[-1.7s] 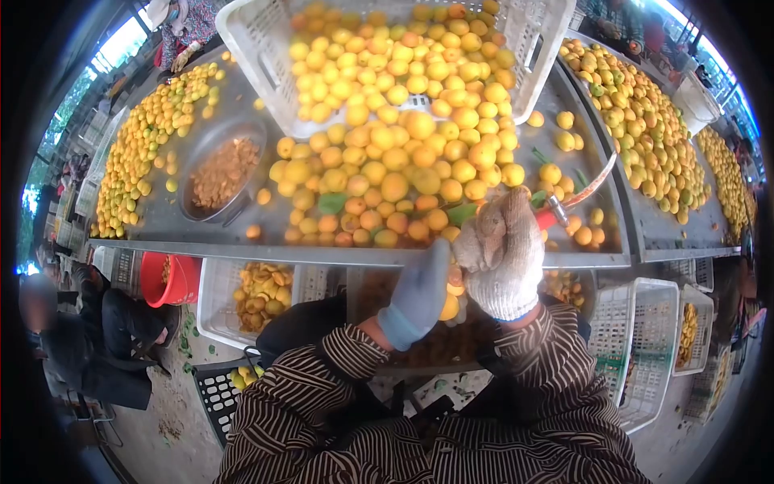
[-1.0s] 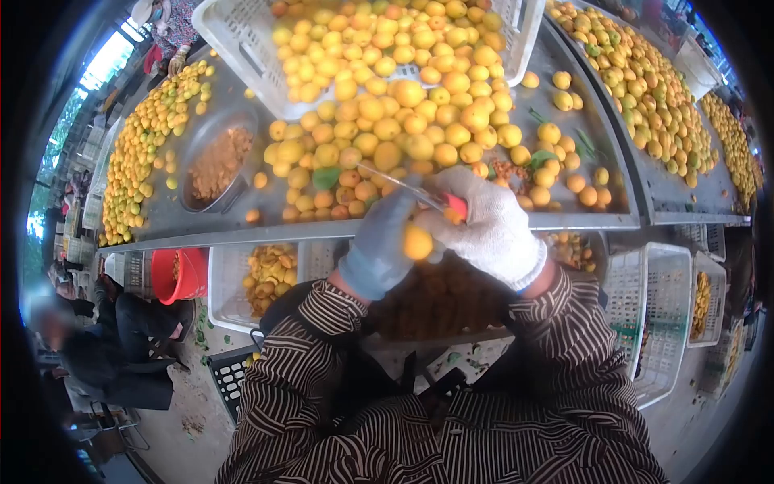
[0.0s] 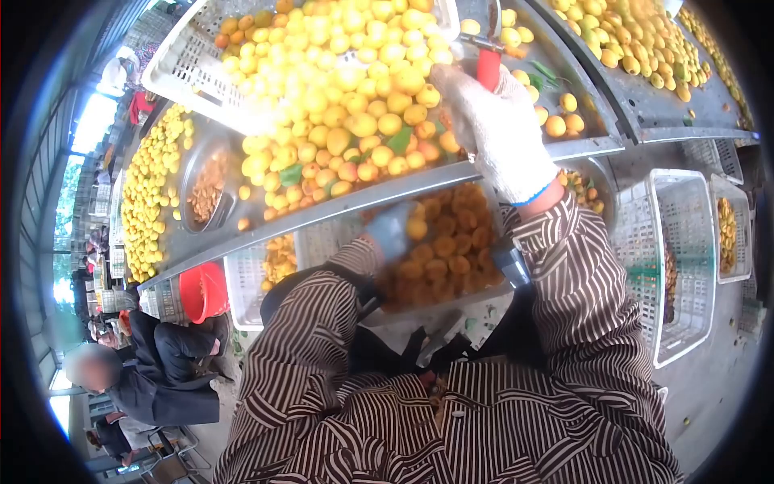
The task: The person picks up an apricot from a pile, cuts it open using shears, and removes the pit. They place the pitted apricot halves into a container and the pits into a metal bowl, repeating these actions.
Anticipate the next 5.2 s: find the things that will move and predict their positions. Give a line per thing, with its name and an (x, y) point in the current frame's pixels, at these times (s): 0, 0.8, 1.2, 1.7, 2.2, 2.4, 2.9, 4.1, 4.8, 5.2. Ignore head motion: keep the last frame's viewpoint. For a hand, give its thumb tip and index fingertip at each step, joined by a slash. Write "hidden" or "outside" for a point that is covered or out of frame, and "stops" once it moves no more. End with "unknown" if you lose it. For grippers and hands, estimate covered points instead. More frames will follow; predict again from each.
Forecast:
red-handled curved cutting tool: (490, 46) (419, 80) (351, 171) (424, 81) (421, 91) (415, 96) (415, 104) (406, 99) (403, 116) (396, 121)
left hand: (408, 219)/(412, 209) (408, 211)/(430, 227) (330, 163)/(368, 171) (170, 174)/(191, 157) (290, 91)/(282, 84) (319, 73)/(308, 63) (320, 78)/(315, 64) (303, 56)/(307, 46) (303, 72)/(314, 63) (324, 41)/(316, 41)
right hand: (442, 71)/(442, 81) (385, 131)/(402, 131) (345, 196)/(352, 170) (388, 105)/(394, 101) (388, 112)/(394, 98) (385, 118)/(391, 102) (388, 124)/(398, 114) (375, 118)/(387, 112) (376, 134)/(384, 126) (371, 138)/(378, 128)

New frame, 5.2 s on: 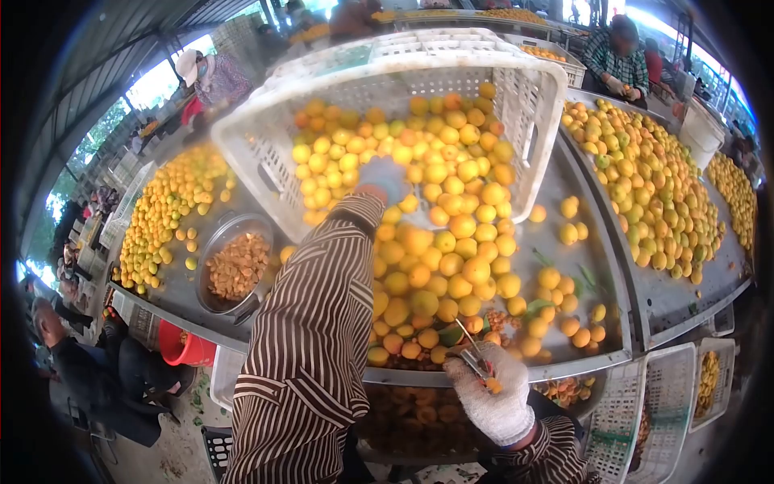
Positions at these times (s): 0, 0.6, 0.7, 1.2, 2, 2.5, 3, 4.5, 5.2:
red-handled curved cutting tool: (476, 358) (465, 364) (463, 365) (458, 356) (450, 348) (460, 354) (448, 346) (433, 360) (433, 365)
left hand: (405, 185)/(396, 177) (407, 183)/(399, 172) (412, 190)/(401, 174) (419, 183)/(423, 173) (461, 243)/(441, 234) (453, 247)/(442, 225) (415, 250)/(428, 222) (455, 238)/(449, 235) (465, 250)/(445, 240)
right hand: (451, 367)/(457, 356) (445, 375)/(451, 358) (444, 377)/(450, 358) (442, 372)/(450, 357) (442, 364)/(452, 350) (452, 365)/(462, 349) (438, 365)/(450, 351) (437, 375)/(444, 356) (440, 380)/(447, 362)

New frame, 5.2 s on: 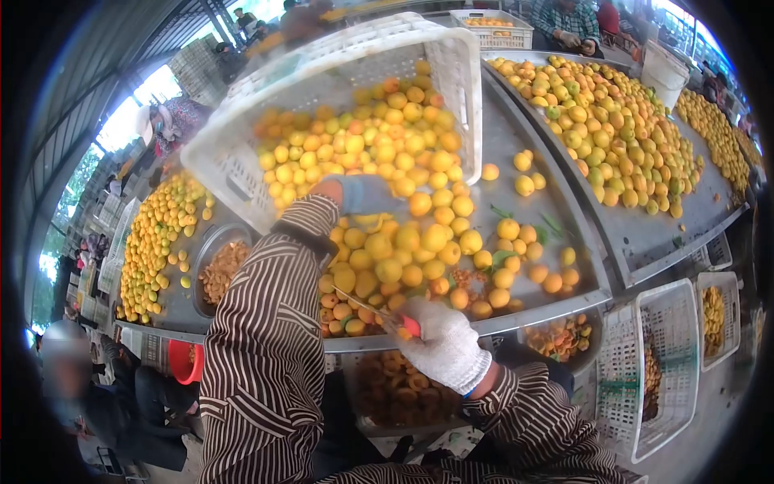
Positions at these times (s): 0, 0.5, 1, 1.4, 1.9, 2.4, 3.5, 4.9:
red-handled curved cutting tool: (387, 318) (393, 321) (389, 320) (389, 323) (396, 326) (414, 322) (415, 306) (458, 255)
left hand: (410, 214)/(395, 210) (440, 193)/(450, 184) (410, 191)/(426, 175) (434, 229)/(457, 222) (421, 227)/(430, 216) (433, 223)/(440, 206) (242, 442)/(236, 435) (335, 276)/(359, 241)
right hand: (395, 332)/(400, 315) (407, 335)/(406, 312) (400, 336)/(402, 315) (395, 334)/(399, 316) (397, 336)/(404, 317) (405, 331)/(407, 311) (399, 316)/(410, 308) (426, 278)/(428, 274)

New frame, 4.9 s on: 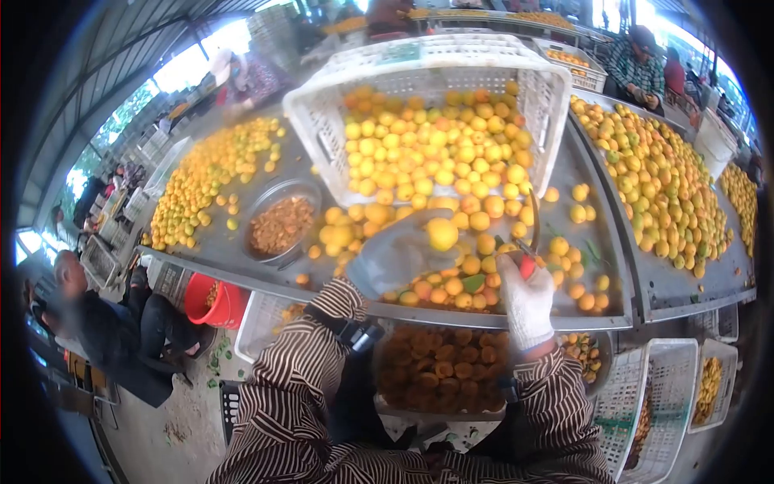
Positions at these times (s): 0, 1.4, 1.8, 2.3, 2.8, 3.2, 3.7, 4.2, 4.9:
red-handled curved cutting tool: (530, 248) (458, 288) (453, 291) (454, 297) (453, 259) (446, 295) (441, 295) (446, 289) (438, 295)
yellow apricot: (441, 234) (429, 280) (430, 286) (434, 290) (415, 256) (396, 258) (401, 261) (408, 256) (412, 263)
left hand: (429, 238)/(451, 216) (434, 298)/(444, 264) (439, 304)/(447, 268) (440, 305)/(433, 274) (409, 255)/(431, 245) (385, 252)/(414, 239) (401, 267)/(414, 246) (383, 242)/(421, 245) (396, 247)/(423, 249)
right hand: (500, 260)/(501, 260) (446, 303)/(453, 291) (448, 301)/(455, 296) (447, 308)/(449, 294) (430, 288)/(429, 297) (434, 306)/(442, 305) (432, 309)/(441, 304) (434, 305)/(444, 304) (429, 309)/(440, 306)

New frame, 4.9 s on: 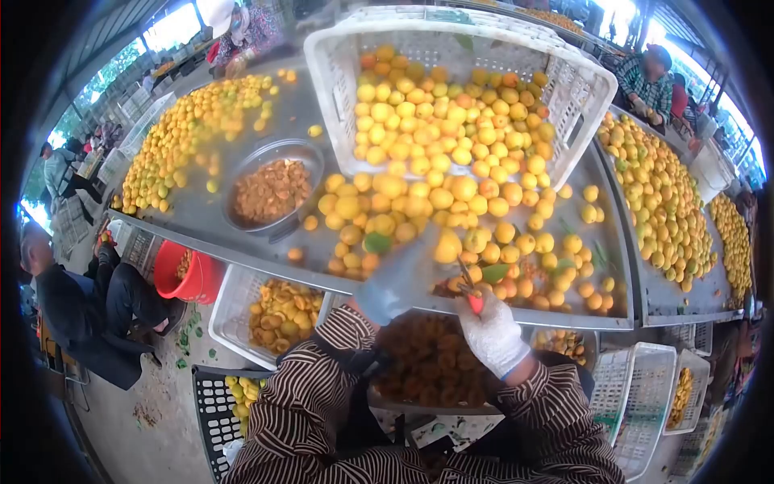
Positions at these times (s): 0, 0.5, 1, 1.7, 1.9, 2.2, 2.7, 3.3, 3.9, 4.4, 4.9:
red-handled curved cutting tool: (469, 286) (464, 288) (478, 290) (500, 274) (509, 274) (532, 246) (510, 256) (565, 253) (595, 272) (591, 271) (542, 266)
yellow apricot: (446, 247) (455, 256) (440, 244) (470, 277) (474, 276) (486, 268) (471, 287) (469, 298) (488, 323) (487, 321) (475, 295)
brown apricot pit: hidden hidden hidden hidden hidden hidden hidden (480, 281) (490, 292) (499, 302) hidden
left hand: (434, 228)/(457, 232) (446, 264)/(446, 244) (444, 244)/(444, 233) (467, 275)/(467, 250) (467, 271)/(471, 241) (472, 268)/(474, 245) (464, 256)/(489, 269) (473, 266)/(486, 284) (495, 293)/(495, 301) (487, 286)/(491, 311) (475, 275)/(482, 285)
right hand: (459, 301)/(469, 297) (449, 302)/(457, 291) (461, 299)/(472, 284) (466, 294)/(467, 270) (472, 289)/(467, 274) (521, 257)/(489, 259) (490, 272)/(484, 288) (527, 256)/(515, 253) (559, 247)/(546, 276) (561, 252)/(538, 283) (509, 262)/(508, 259)

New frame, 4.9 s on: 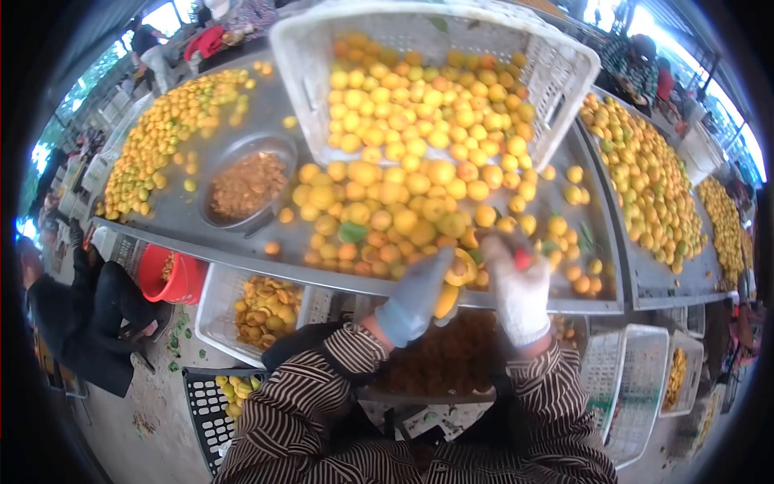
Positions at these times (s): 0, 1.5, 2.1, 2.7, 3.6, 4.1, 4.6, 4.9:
red-handled curved cutting tool: (522, 250) (454, 283) (449, 293) (474, 272) (491, 249) (463, 268) (454, 279) (455, 271)
yellow-orange apricot: hidden hidden hidden hidden (435, 253) (432, 266) stops
left hand: (451, 262)/(460, 272) (441, 275)/(448, 270) (272, 157)/(265, 146) (396, 161)/(396, 140) (421, 255)/(452, 233) (446, 291)/(448, 255) stops
right hand: (486, 247)/(486, 244) (443, 300)/(449, 270) (450, 305)/(450, 278) (472, 287)/(472, 260) (478, 275)/(472, 271) (453, 283)/(459, 274) (449, 289)/(455, 274) (443, 286)/(448, 271)

